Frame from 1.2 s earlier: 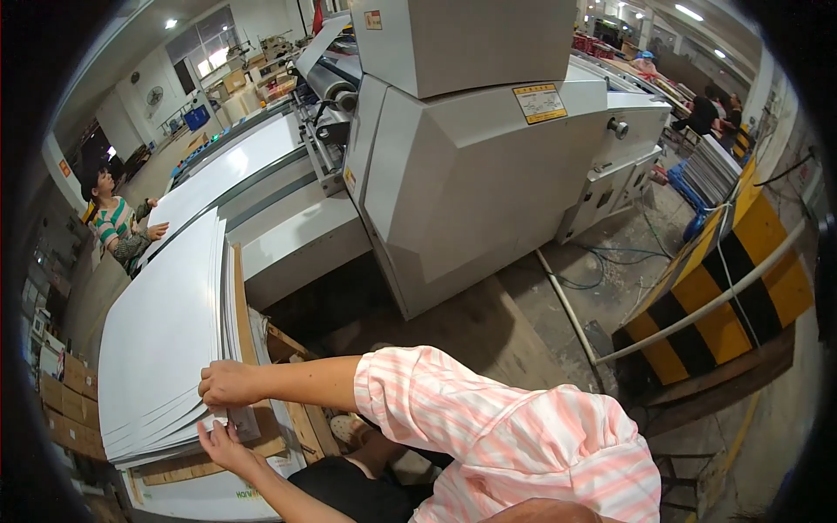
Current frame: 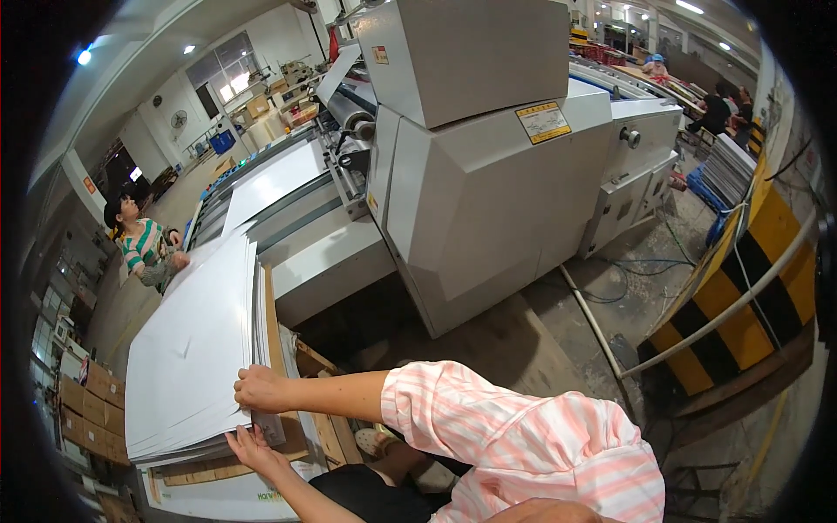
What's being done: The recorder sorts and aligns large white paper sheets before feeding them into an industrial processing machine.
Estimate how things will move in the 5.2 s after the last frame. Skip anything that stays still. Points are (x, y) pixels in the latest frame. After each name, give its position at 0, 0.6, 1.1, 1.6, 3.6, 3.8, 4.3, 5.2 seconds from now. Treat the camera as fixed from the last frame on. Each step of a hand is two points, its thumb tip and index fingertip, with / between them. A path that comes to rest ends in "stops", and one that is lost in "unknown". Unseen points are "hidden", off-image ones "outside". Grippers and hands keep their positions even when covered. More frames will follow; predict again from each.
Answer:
right hand: (246, 405)/(249, 400) (245, 423)/(249, 412) (241, 418)/(248, 411) (242, 424)/(246, 415) (245, 437)/(232, 420) (239, 431)/(229, 416) (206, 398)/(217, 394) (244, 429)/(235, 425)

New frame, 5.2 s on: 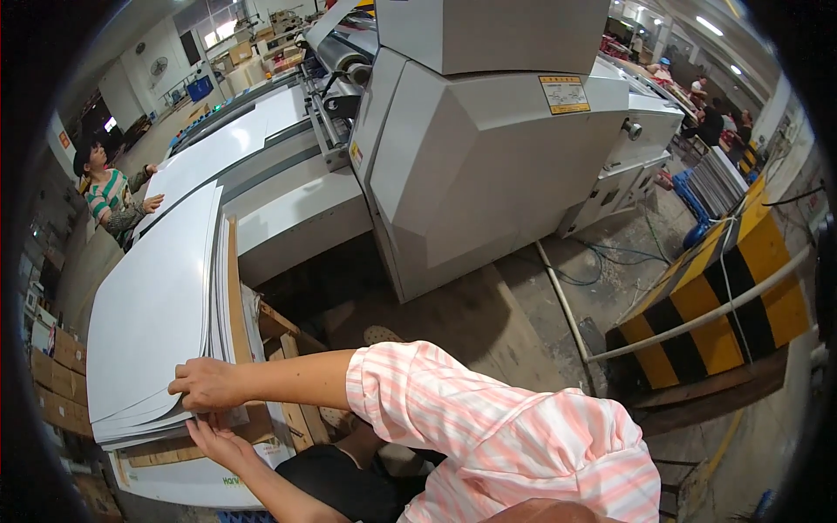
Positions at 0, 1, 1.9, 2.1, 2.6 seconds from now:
right hand: (203, 413)/(193, 408) (192, 409)/(196, 392) (198, 401)/(192, 392) (192, 403)/(187, 395) (158, 371)/(167, 369)

